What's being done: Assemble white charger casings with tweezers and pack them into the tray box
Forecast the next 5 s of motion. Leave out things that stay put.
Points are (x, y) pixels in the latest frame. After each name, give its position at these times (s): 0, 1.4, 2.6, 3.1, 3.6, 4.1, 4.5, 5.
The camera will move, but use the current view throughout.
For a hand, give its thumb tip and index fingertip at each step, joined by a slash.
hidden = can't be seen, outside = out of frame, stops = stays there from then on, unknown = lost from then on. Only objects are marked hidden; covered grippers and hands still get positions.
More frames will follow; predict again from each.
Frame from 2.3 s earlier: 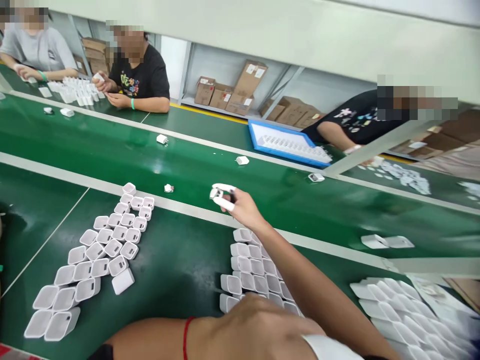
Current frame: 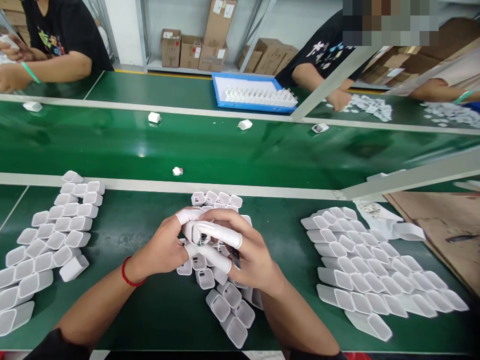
metal tweezers: (234, 254) (227, 232) (229, 232) (233, 222) (245, 220) (260, 222) (261, 238) (238, 258)
white charger casing: (192, 232) (207, 234) (207, 237) (182, 210) (166, 194) (179, 198) (186, 207) (188, 205)
charger circuit module: (202, 236) (206, 233) hidden (181, 206) (183, 207) (184, 208) (186, 209) hidden
left hand: (201, 241)/(208, 220) (214, 243)/(219, 219) (213, 244)/(219, 218) (193, 219)/(184, 193) (156, 181)/(170, 188) (175, 195)/(179, 187) (184, 205)/(190, 191) (188, 211)/(187, 187)
right hand: (204, 247)/(198, 229) (198, 240)/(193, 206) (199, 236)/(191, 208) (216, 223)/(202, 199) (223, 216)/(211, 204) (279, 202)/(235, 214) (236, 235)/(249, 218) (229, 255)/(219, 234)

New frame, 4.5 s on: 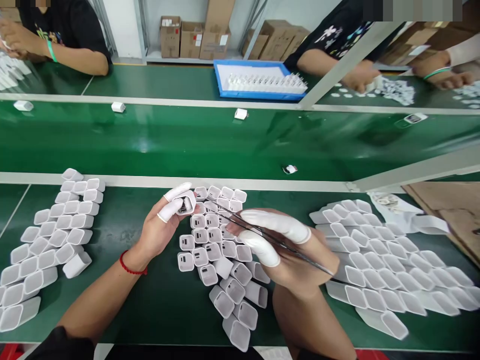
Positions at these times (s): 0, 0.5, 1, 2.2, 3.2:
metal tweezers: (266, 236) (240, 257) (226, 251) (229, 257) (246, 259)
left hand: (184, 201)/(190, 186) (187, 208)/(186, 182) (191, 214)/(190, 189) (188, 207)/(186, 189) (190, 205)/(187, 187)
right hand: (239, 233)/(253, 214) (232, 253)/(220, 232) (220, 238)/(209, 228) (226, 256)/(214, 234) (231, 245)/(225, 234)

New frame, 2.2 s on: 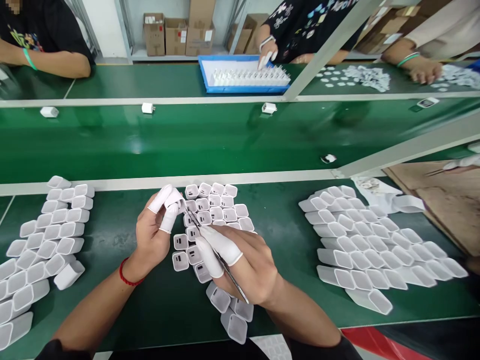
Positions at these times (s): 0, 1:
metal tweezers: (216, 255) (231, 256)
right hand: (213, 253)/(200, 233) (217, 242)/(210, 233)

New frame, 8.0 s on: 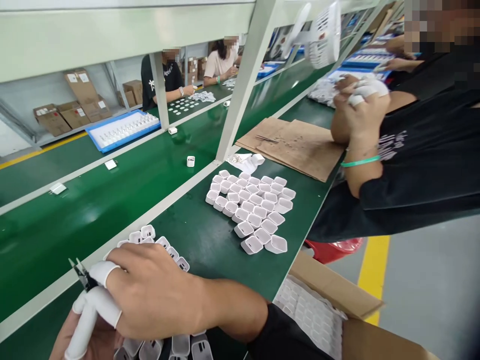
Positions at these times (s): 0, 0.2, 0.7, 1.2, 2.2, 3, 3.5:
metal tweezers: (84, 277) (90, 286) (107, 309) (106, 287) (131, 293) (128, 265) (132, 229)
charger circuit module: hidden hidden outside outside (50, 269) (79, 286) (96, 255)
left hand: (91, 297)/(99, 294) (118, 311)/(107, 303) (99, 292)/(128, 310) (110, 320)/(121, 350) (59, 259)/(47, 258) (80, 265)/(89, 250) (94, 236)/(102, 234)
right hand: (106, 297)/(111, 286) (105, 298)/(111, 285) (130, 271)/(105, 289) (112, 295)/(115, 293) (165, 281)/(146, 292) (130, 258)/(98, 249) (98, 254)/(98, 237)

